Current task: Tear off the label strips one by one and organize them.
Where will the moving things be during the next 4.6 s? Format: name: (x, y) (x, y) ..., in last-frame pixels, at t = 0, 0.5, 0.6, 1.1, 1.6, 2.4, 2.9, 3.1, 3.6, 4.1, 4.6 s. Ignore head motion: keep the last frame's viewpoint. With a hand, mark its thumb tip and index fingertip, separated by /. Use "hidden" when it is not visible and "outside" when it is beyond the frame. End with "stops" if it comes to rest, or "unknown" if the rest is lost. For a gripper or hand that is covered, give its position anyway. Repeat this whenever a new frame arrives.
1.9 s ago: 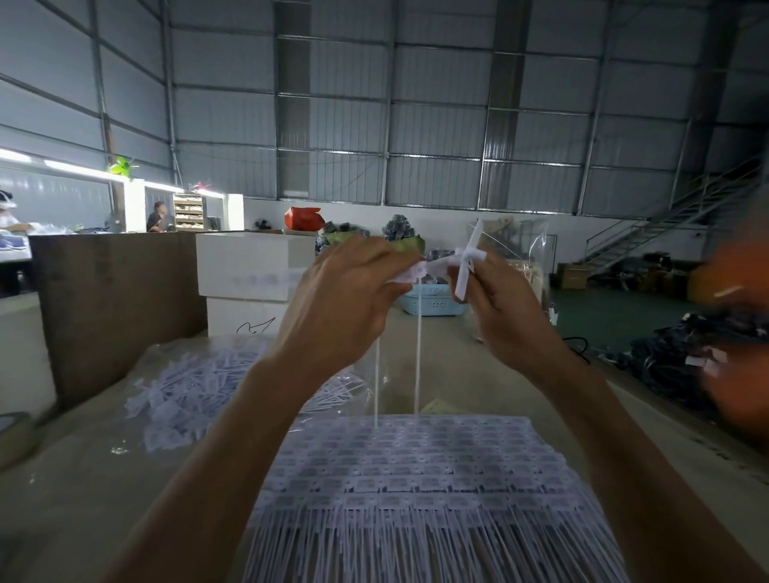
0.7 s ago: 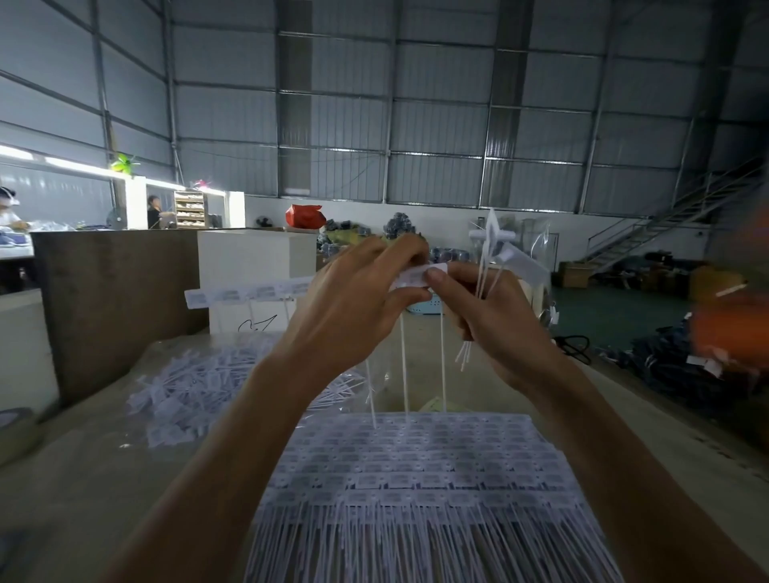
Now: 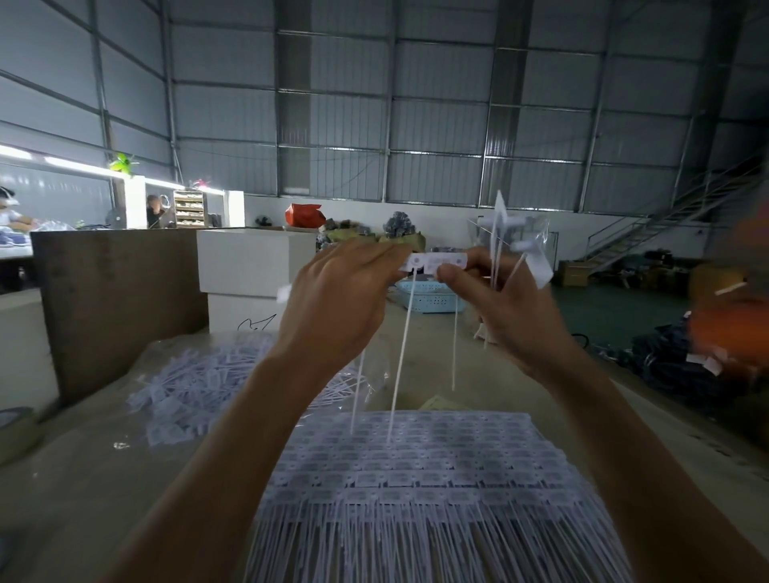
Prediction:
white label strip with dangling ties: (418, 262) (413, 275) (415, 271) (409, 262) (352, 228) (410, 272) (409, 281) (404, 278) (414, 269) (412, 278) (411, 269)
bunch of white label ties: (505, 240) (473, 258) (473, 255) (461, 264) (421, 295) (496, 261) (472, 264) (485, 257) (491, 258) (487, 271) (464, 276)
left hand: (389, 274)/(404, 251) (397, 279)/(412, 277) (401, 281)/(412, 265) (376, 272)/(392, 245) (358, 235)/(350, 211) (416, 280)/(409, 257) (410, 286)/(418, 268) (415, 290)/(418, 238) (399, 285)/(414, 250) (404, 276)/(416, 278) (408, 269)/(427, 248)
right hand: (443, 267)/(444, 281) (441, 278)/(441, 286) (448, 265)/(450, 296) (441, 275)/(445, 315) (428, 312)/(420, 329) (440, 259)/(435, 277) (420, 273)/(418, 278) (437, 264)/(426, 279) (439, 266)/(426, 284) (447, 268)/(432, 276) (442, 281)/(437, 281)

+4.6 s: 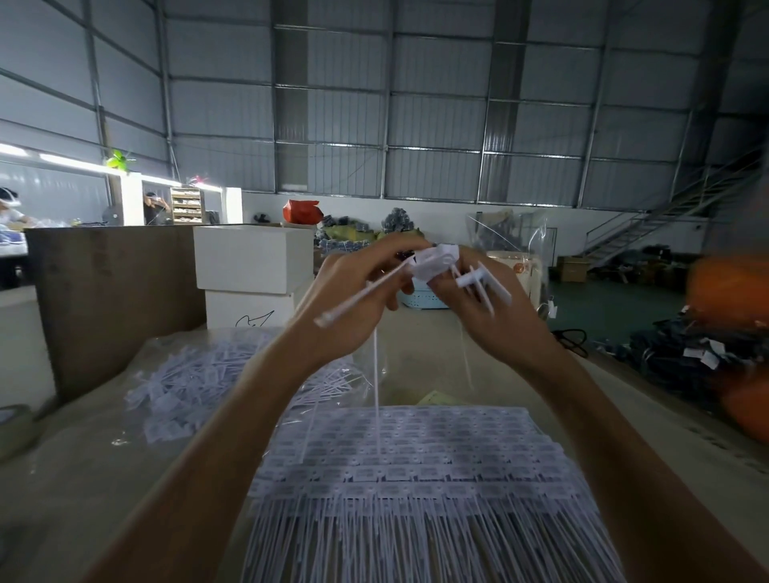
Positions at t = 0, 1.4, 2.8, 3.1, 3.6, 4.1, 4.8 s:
white label strip with dangling ties: (408, 264) (398, 289) (414, 261) (423, 278) (418, 265) (418, 267) (398, 292)
bunch of white label ties: (463, 270) (471, 260) (499, 251) (501, 261) (473, 270) (451, 286) (472, 260)
left hand: (406, 264)/(425, 243) (425, 304)/(427, 275) (389, 277)/(406, 245) (417, 277)/(432, 267) (417, 264)/(429, 251) (408, 264)/(426, 250) (432, 310)/(421, 272)
right hand: (440, 276)/(435, 276) (418, 273)/(426, 286) (433, 254)/(434, 278) (449, 260)/(451, 237) (428, 280)/(423, 271) (439, 296)/(424, 307) (424, 285)/(423, 282)

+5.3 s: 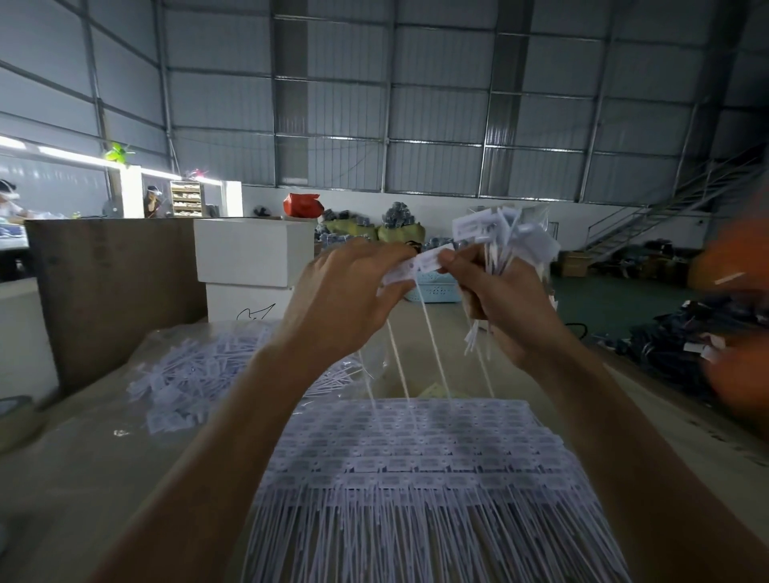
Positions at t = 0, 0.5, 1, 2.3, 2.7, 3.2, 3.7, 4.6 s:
white label strip with dangling ties: (411, 267) (419, 260) (408, 242) (398, 281) (416, 257) (415, 259) (399, 276) (404, 283)
bunch of white label ties: (505, 238) (521, 234) (487, 242) (461, 254) (519, 235) (509, 235) (503, 239) (444, 278)
left hand: (411, 282)/(413, 246) (406, 262)/(420, 268) (403, 247)/(421, 223) (431, 293)/(426, 239) (409, 278)/(415, 235) (399, 257)/(405, 249) (399, 267)/(412, 285) (394, 296)/(424, 290)
right hand: (442, 256)/(445, 273) (442, 253)/(456, 263) (424, 264)/(427, 261) (419, 274)/(426, 266) (459, 242)/(451, 267) (443, 253)/(444, 264) (441, 253)/(442, 264) (460, 300)/(456, 313)

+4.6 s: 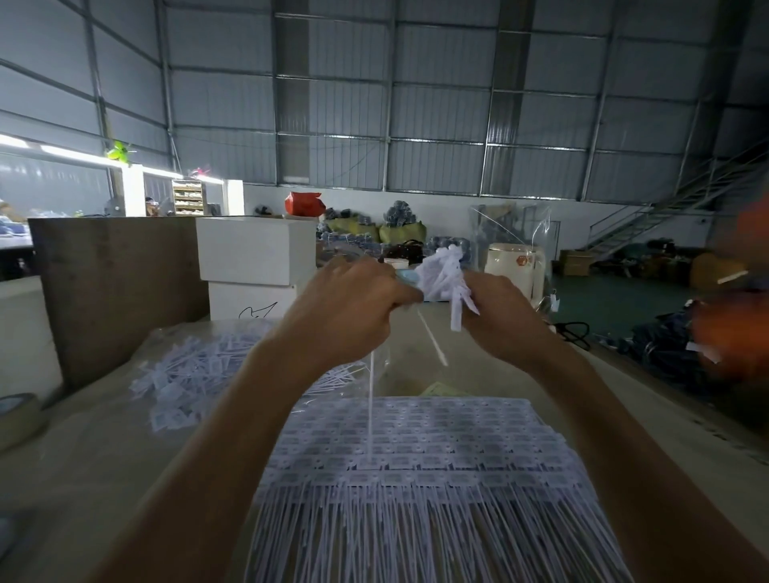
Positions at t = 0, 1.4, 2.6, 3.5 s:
white label strip with dangling ties: (406, 281) (422, 252) (416, 261) hidden
bunch of white label ties: (446, 276) (503, 235) (450, 257) (478, 253)
left hand: (396, 294)/(426, 288) (403, 254)/(408, 242) (396, 267)/(421, 257) (353, 345)/(352, 252)
right hand: (461, 298)/(457, 312) (446, 249)/(440, 279) (442, 272)/(441, 298) (440, 260)/(438, 292)

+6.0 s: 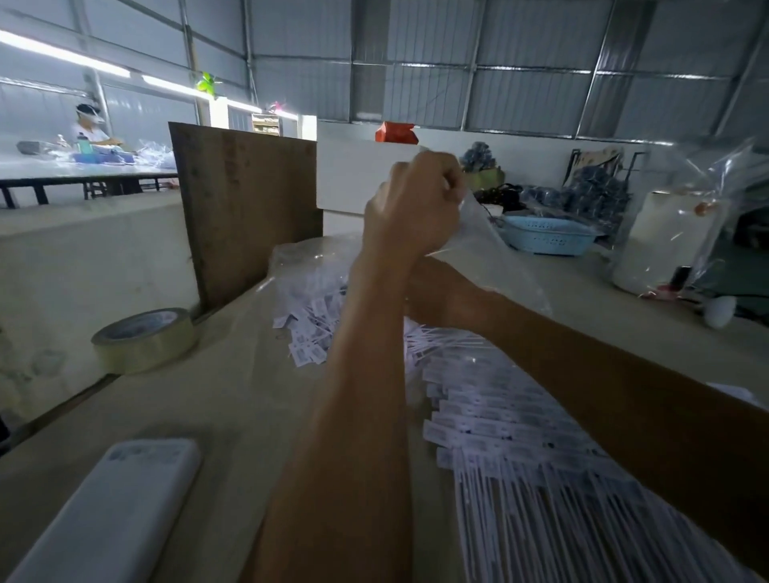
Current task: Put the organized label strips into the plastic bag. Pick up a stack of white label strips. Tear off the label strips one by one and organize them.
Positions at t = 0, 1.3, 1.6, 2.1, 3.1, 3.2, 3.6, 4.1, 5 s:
clear plastic bag of label ties: (342, 307) (461, 310) stops
white label strip with dangling ties: hidden (640, 479) (702, 462) outside (738, 181) (749, 177) (741, 171) (738, 175) (711, 182)
left hand: (448, 192)/(464, 194) (679, 209)/(693, 197) (733, 470)/(693, 439) outside/(767, 386) outside outside (764, 189)/outside (738, 160)/(713, 167) (735, 182)/(741, 149)
right hand: (393, 289)/(394, 296) (678, 506)/(665, 475) (716, 481)/(684, 439) outside outside outside outside outside outside

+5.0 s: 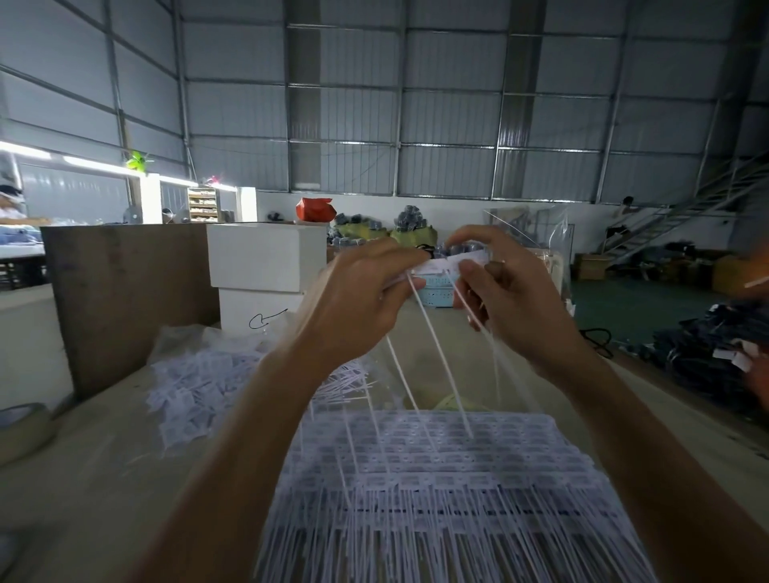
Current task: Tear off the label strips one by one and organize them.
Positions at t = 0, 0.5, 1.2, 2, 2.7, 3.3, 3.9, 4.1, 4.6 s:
white label strip with dangling ties: (408, 273) (434, 274) (455, 284) (421, 277) (424, 267) (435, 265) (443, 270) (445, 275) (424, 280)
small bunch of white label ties: hidden hidden (540, 324) (468, 259) (465, 246) (505, 267) (488, 261) (476, 264) (544, 361)
left hand: (415, 273)/(424, 250) (431, 278)/(440, 251) (455, 287)/(466, 263) (419, 282)/(419, 263) (421, 262)/(420, 258) (430, 257)/(431, 261) (429, 269)/(449, 243) (419, 274)/(447, 260) (451, 293)/(431, 269)
right hand: (464, 260)/(448, 250) (474, 255)/(470, 247) (519, 263)/(499, 267) (456, 279)/(452, 288) (452, 269)/(445, 267) (460, 262)/(459, 259) (461, 261)/(455, 240) (459, 269)/(453, 276) (457, 256)/(436, 270)

